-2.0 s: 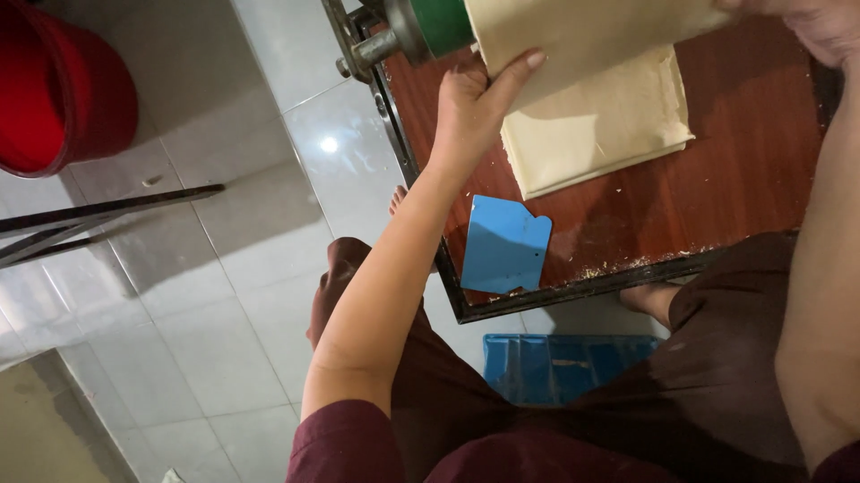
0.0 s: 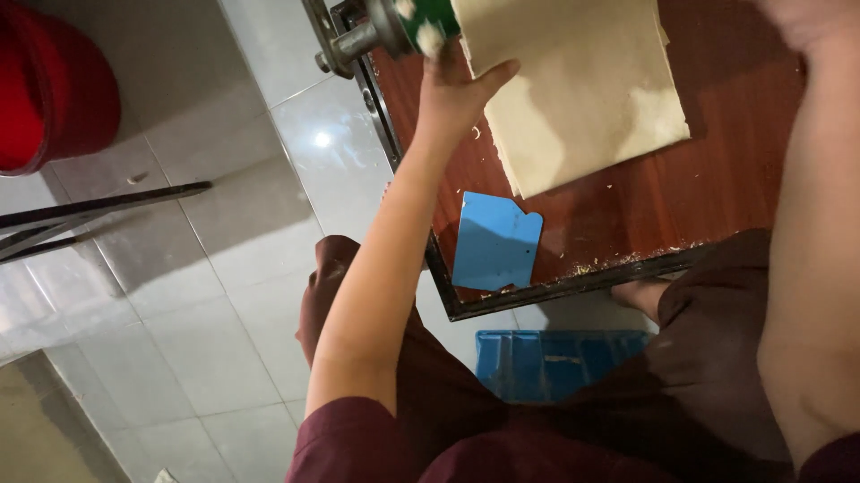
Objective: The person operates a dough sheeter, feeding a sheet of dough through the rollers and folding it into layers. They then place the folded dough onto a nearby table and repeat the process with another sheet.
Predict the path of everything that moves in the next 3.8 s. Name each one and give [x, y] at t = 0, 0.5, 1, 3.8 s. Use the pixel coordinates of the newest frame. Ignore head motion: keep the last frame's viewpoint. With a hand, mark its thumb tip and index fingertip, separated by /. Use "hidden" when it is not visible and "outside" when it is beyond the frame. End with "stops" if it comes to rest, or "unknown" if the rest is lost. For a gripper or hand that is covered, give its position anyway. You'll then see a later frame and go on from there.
left hand: [511, 66]/[461, 25] [528, 52]/[522, 40] [536, 69]/[526, 73] [530, 76]/[541, 69]

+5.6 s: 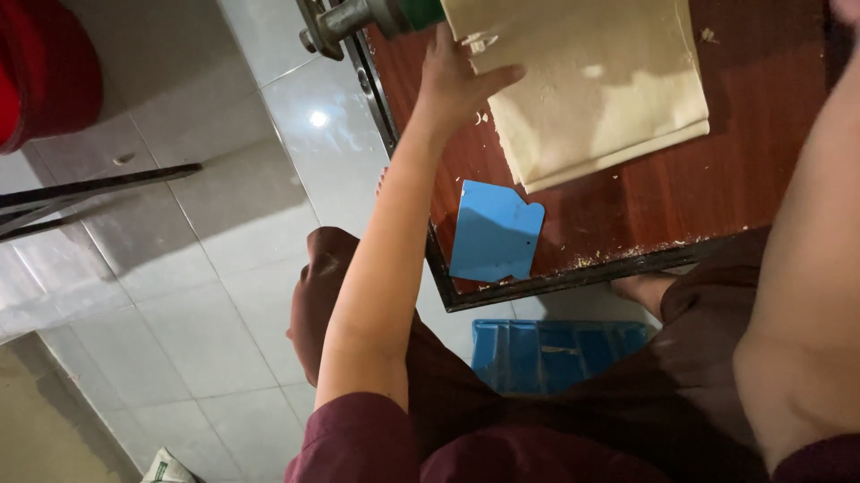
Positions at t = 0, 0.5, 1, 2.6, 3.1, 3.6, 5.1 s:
left hand: [520, 72]/[467, 19] [517, 33]/[522, 13] [541, 102]/[527, 81] [537, 47]/[492, 19] [554, 20]/[521, 60] [573, 87]/[522, 85] [546, 59]/outside

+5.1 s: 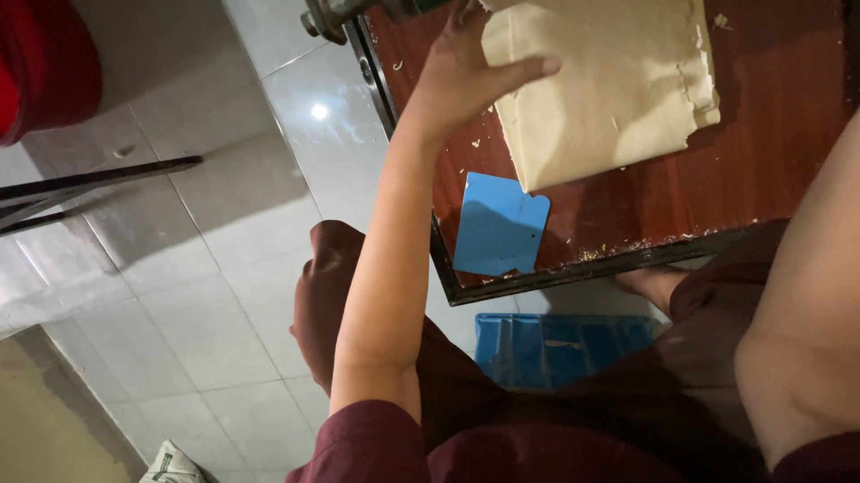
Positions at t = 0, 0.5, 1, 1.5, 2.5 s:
pale yellow dough sheet: [602, 81] [605, 73] [612, 78] [597, 88] [624, 175]
left hand: [553, 63]/outside [545, 19]/[550, 18] [558, 96]/[510, 70] [528, 121]/[485, 118] [526, 100]/[532, 87]

